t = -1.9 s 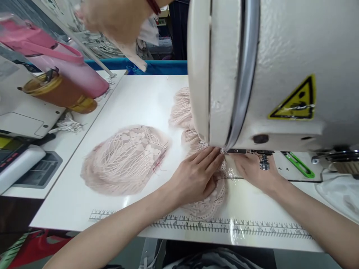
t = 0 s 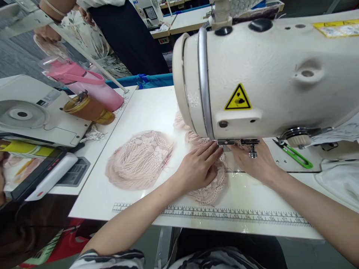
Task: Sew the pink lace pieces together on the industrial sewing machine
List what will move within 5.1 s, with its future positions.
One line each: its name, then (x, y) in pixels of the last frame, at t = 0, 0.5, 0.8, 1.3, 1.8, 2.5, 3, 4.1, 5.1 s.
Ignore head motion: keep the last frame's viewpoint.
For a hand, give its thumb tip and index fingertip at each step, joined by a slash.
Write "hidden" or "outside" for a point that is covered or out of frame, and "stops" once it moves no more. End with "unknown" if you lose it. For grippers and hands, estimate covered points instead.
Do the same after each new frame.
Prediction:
green thread snips: (295, 155) (295, 155) (295, 155) (295, 155) (295, 155) (295, 155) (295, 155) (291, 152) (233, 150)
left hand: (214, 165)/(223, 150) (214, 167)/(222, 150) (214, 168)/(222, 151) (213, 157)/(217, 150) (225, 143)/(221, 143) (221, 144)/(220, 143) (218, 143)/(220, 143) (214, 145)/(218, 147) (214, 143)/(218, 145)

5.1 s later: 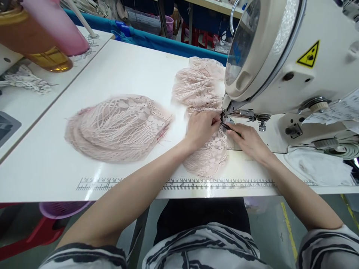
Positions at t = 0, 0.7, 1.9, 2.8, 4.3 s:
green thread snips: (232, 130) (231, 128) (253, 125) (256, 125) (232, 129)
right hand: (229, 130)/(223, 125) (228, 128)/(222, 122) (247, 124)/(250, 127) (251, 123)/(254, 124) (228, 129)/(227, 127)

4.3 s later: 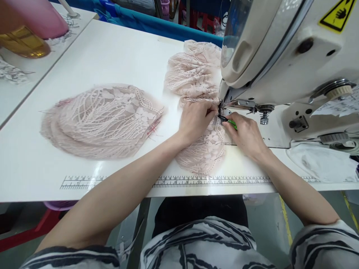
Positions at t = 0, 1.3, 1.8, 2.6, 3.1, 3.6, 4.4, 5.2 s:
pink lace piece: (202, 142) (200, 139) (202, 140) (201, 150) (200, 149) (199, 147) (199, 133) (203, 128)
green thread snips: (230, 123) (330, 174) (265, 119) (268, 120) stops
left hand: (212, 111)/(216, 115) (289, 232)/(287, 241) (224, 141)/(223, 136) (220, 136)/(221, 123) (221, 135)/(221, 123) (222, 134)/(221, 122) (204, 171)/(208, 169) (216, 137)/(216, 143)
right hand: (226, 123)/(225, 120) (317, 177)/(311, 165) (260, 119)/(259, 113) (236, 130)/(222, 122) (238, 131)/(222, 122) (239, 129)/(223, 122) (232, 150)/(229, 147) (229, 139)/(224, 140)

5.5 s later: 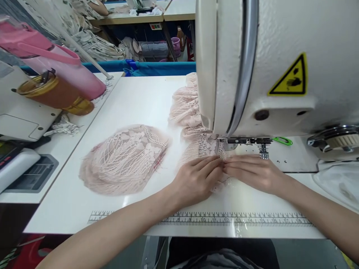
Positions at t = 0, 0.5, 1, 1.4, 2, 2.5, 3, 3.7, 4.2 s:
pink lace piece: (204, 155) (203, 154) (205, 154) (203, 153) (199, 150) (198, 148) (198, 148) (200, 146) (201, 145)
left hand: (216, 174)/(223, 171) (213, 175)/(221, 171) (220, 174)/(225, 167) (219, 169)/(227, 164) (210, 168)/(214, 166) (205, 164)/(213, 161) (212, 162)/(217, 150) (218, 162)/(224, 151) (214, 162)/(218, 155)
right hand: (234, 172)/(227, 171) (233, 171)/(226, 171) (237, 163)/(229, 165) (239, 161)/(229, 162) (227, 165)/(218, 166) (229, 161)/(217, 162) (235, 155)/(224, 154) (235, 154)/(226, 149) (234, 155)/(223, 153)

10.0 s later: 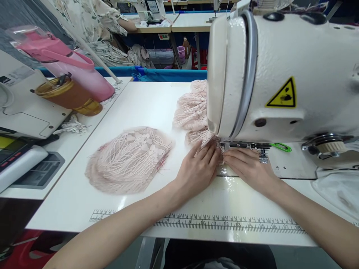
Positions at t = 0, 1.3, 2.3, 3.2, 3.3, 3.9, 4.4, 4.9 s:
pink lace piece: (203, 143) (203, 144) (196, 143) (173, 136) (170, 142) (171, 155) (174, 153) (172, 176)
green thread snips: (280, 146) (280, 146) (280, 146) (272, 143) (272, 144) (228, 168) (217, 164) (221, 178)
left hand: (216, 163)/(220, 150) (219, 163)/(223, 154) (212, 150)/(205, 146) (182, 147)/(188, 149) (184, 153)/(189, 156) (192, 168)/(195, 170) (194, 170)/(195, 172) (169, 262)/(196, 246)
right hand: (231, 159)/(223, 161) (230, 160)/(227, 157) (225, 169)/(215, 168) (286, 155)/(274, 143) (290, 156)/(274, 144) (237, 183)/(221, 159) (230, 177)/(211, 157) (213, 189)/(203, 166)

